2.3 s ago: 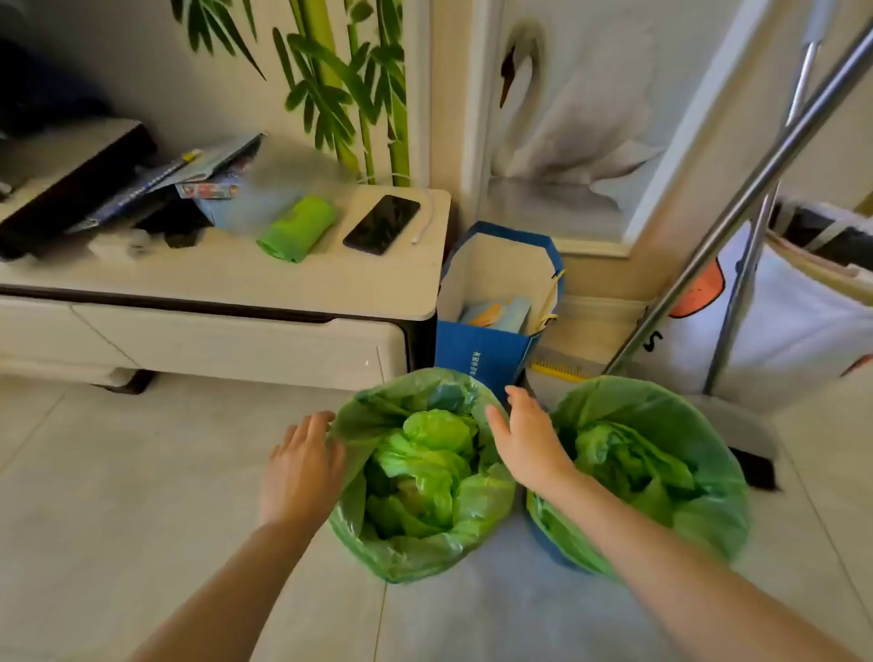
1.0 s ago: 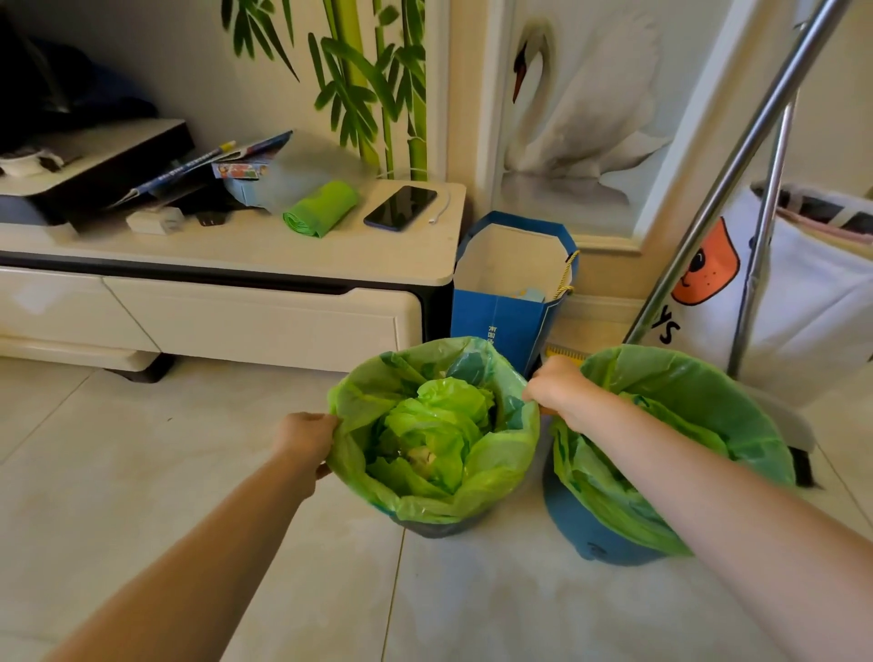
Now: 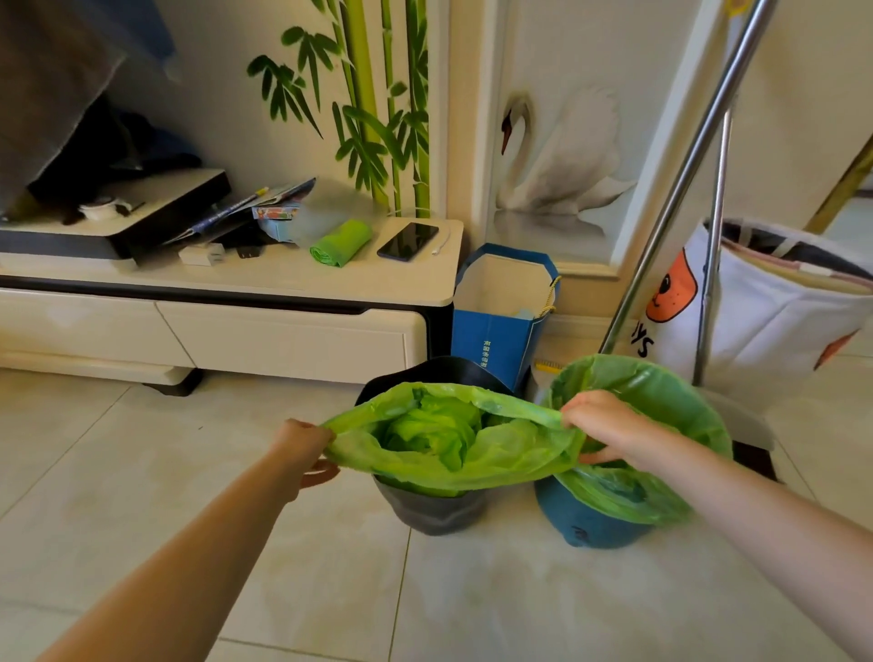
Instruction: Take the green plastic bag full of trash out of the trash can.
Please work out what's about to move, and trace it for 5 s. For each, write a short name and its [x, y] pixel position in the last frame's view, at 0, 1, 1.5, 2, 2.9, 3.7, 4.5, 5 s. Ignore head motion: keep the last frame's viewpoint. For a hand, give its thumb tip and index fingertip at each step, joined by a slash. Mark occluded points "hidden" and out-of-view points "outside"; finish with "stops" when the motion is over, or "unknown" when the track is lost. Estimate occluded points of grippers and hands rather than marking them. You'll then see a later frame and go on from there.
green drawstring trash bag: [447, 440] [439, 358] [468, 353] [560, 639] [421, 552] [411, 553] [414, 571] [414, 571]
green drawstring trash bag: [641, 457] [641, 457] [641, 457] [641, 457] [641, 457] [641, 457] [641, 457] [631, 437]
left hand: [330, 440]/[328, 440] [300, 273]/[318, 268] [246, 129]/[287, 115] [293, 333]/[344, 343] [248, 462]/[270, 461] [292, 477]/[278, 473] [550, 436]/[533, 434] [547, 428]/[544, 438]
right hand: [564, 426]/[557, 422] [566, 231]/[549, 224] [685, 63]/[651, 56] [752, 240]/[710, 268] [557, 438]/[528, 442] [550, 481]/[545, 480] [723, 462]/[715, 463] [720, 466]/[700, 465]

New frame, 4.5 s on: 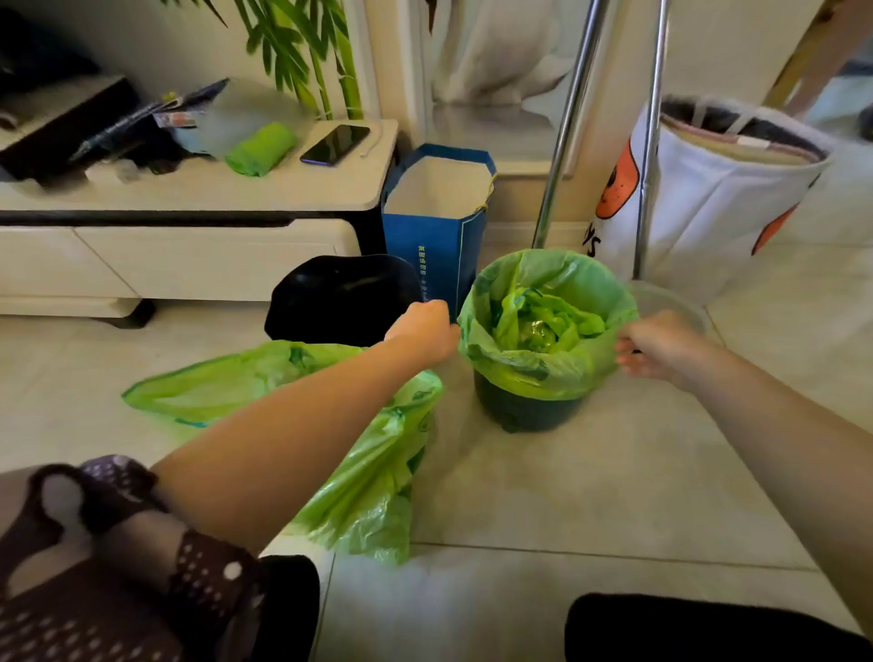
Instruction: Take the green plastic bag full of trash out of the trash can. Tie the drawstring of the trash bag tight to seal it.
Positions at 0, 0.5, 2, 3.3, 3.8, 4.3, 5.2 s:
green drawstring trash bag: [546, 325] [546, 321] [564, 275] [653, 437] [550, 526] [539, 536] [532, 538]
left hand: [451, 323]/[439, 324] [460, 319]/[461, 331] [463, 219]/[473, 214] [424, 134]/[440, 140] [433, 378]/[432, 391] [449, 438]/[447, 432] [404, 412]/[406, 428]
right hand: [620, 335]/[615, 338] [626, 342]/[608, 343] [681, 218]/[669, 197] outside [700, 405]/[685, 420] [637, 476]/[635, 469] [662, 379]/[651, 382]

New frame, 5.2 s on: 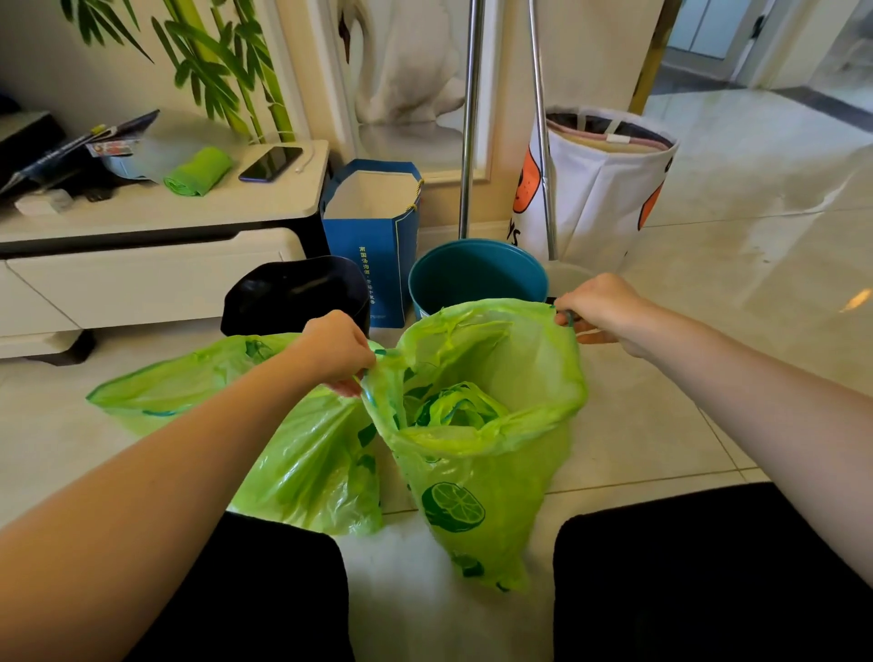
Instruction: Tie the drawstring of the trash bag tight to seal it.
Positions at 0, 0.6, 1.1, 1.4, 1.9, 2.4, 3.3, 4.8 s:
green drawstring trash bag: [477, 437] [465, 442] [455, 469] [449, 477] [459, 496] [466, 492] [499, 514] [482, 499]
left hand: [366, 360]/[369, 373] [379, 261]/[381, 280] [370, 189]/[374, 197] [407, 197]/[421, 203] [440, 229]/[442, 218] [454, 350]/[487, 295] [533, 368]/[500, 369] [457, 334]/[461, 344]
right hand: [560, 308]/[555, 314] [543, 241]/[536, 247] [531, 187]/[524, 203] [497, 189]/[488, 196] [444, 248]/[442, 237] [452, 226]/[448, 219] [484, 197]/[480, 176] [509, 209]/[500, 218]

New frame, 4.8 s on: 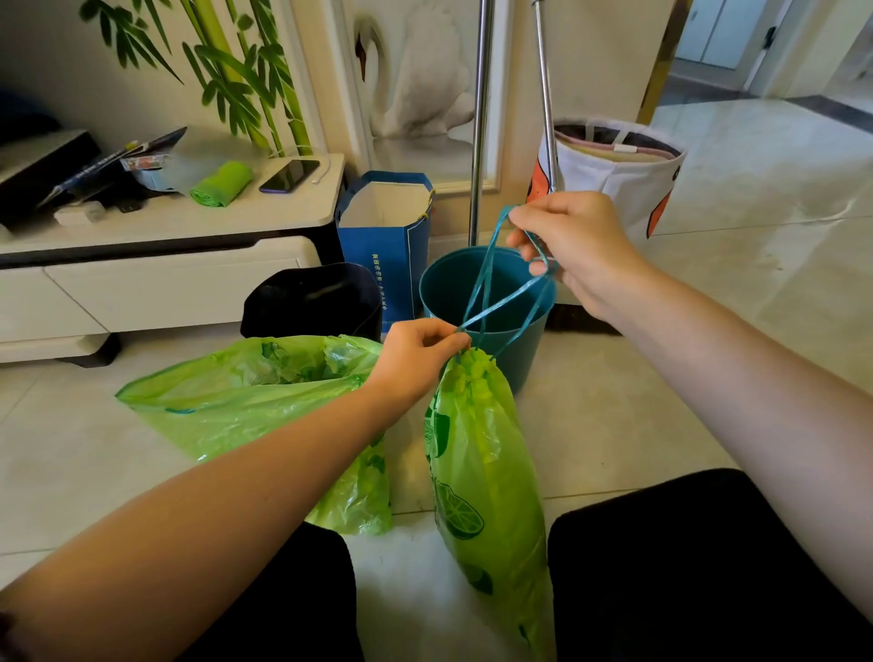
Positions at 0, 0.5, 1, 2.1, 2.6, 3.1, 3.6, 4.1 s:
green drawstring trash bag: [487, 491] [471, 492] [477, 513] [463, 489] [462, 499] [448, 507] [441, 513] [439, 509]
left hand: [464, 334]/[468, 343] [441, 331]/[449, 346] [494, 386]/[491, 386] [445, 335]/[454, 351] [449, 367]/[450, 368] [439, 378]/[433, 361] [437, 372]/[432, 362] [443, 366]/[433, 359]
right hand: [513, 213]/[504, 222] [526, 196]/[518, 205] [492, 219]/[485, 221] [488, 351]/[495, 379] [455, 365]/[447, 362] [436, 376]/[435, 368] [442, 376]/[437, 371] [450, 374]/[445, 373]

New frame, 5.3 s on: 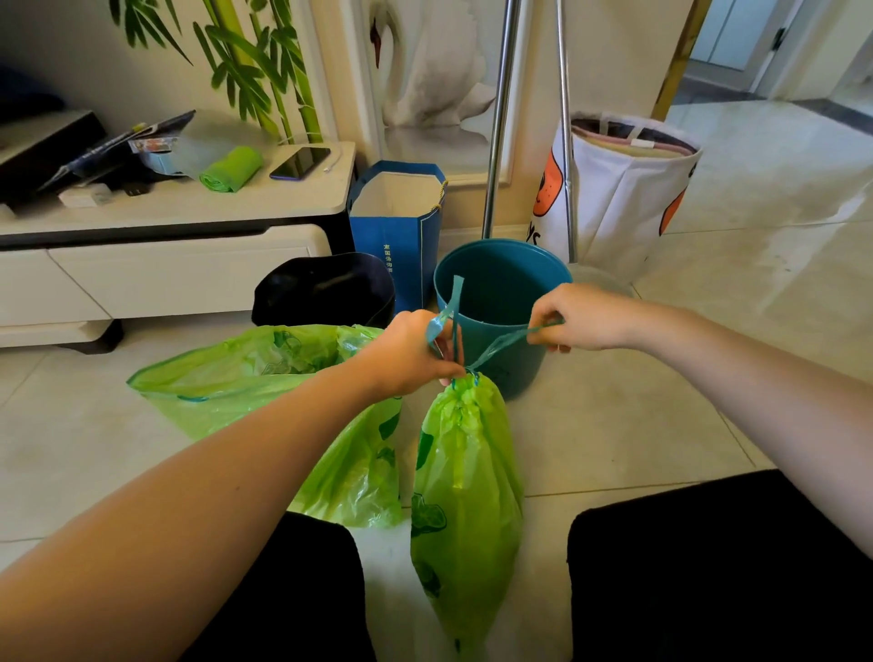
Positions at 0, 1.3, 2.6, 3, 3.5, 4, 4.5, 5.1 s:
green drawstring trash bag: [338, 448] [338, 448] [338, 448] [338, 448] [316, 422] [320, 422] [317, 426] [312, 429]
green drawstring trash bag: [467, 502] [535, 445] [532, 482] [516, 472] stops
left hand: [466, 370]/[456, 366] [444, 268]/[454, 302] [354, 331]/[359, 331] [224, 350]/[233, 349] [169, 383]/[160, 391] [197, 379]/[196, 406] [199, 394]/[209, 412] [192, 376]/[207, 401]
right hand: [528, 337]/[540, 343] [680, 210]/[648, 225] [483, 325]/[484, 326] [406, 329]/[409, 343] [353, 325]/[375, 333] [314, 340]/[327, 344] [302, 356]/[318, 357] [310, 328]/[327, 334]

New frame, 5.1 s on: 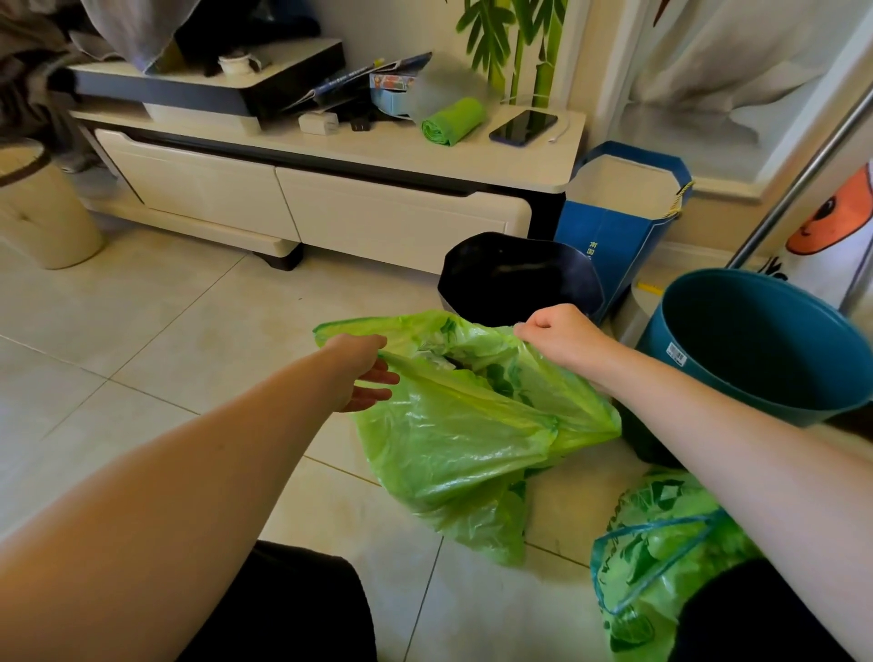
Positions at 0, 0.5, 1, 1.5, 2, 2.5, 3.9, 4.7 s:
green drawstring trash bag: [464, 426] [475, 422] [475, 413] [468, 444] [479, 457] [537, 493] [522, 493] [529, 507]
left hand: [385, 338]/[389, 368] [387, 357]/[394, 362] [354, 336]/[355, 342] [347, 318]/[344, 329] [407, 225]/[407, 239] [501, 197]/[502, 215] [566, 393]/[568, 327] [586, 382]/[577, 389]
right hand: [516, 326]/[541, 342] [534, 316]/[541, 337] [571, 284]/[559, 296] [623, 277]/[613, 291] [720, 284]/[690, 291] [693, 234]/[678, 218] [640, 265]/[628, 272] [690, 219]/[666, 242]

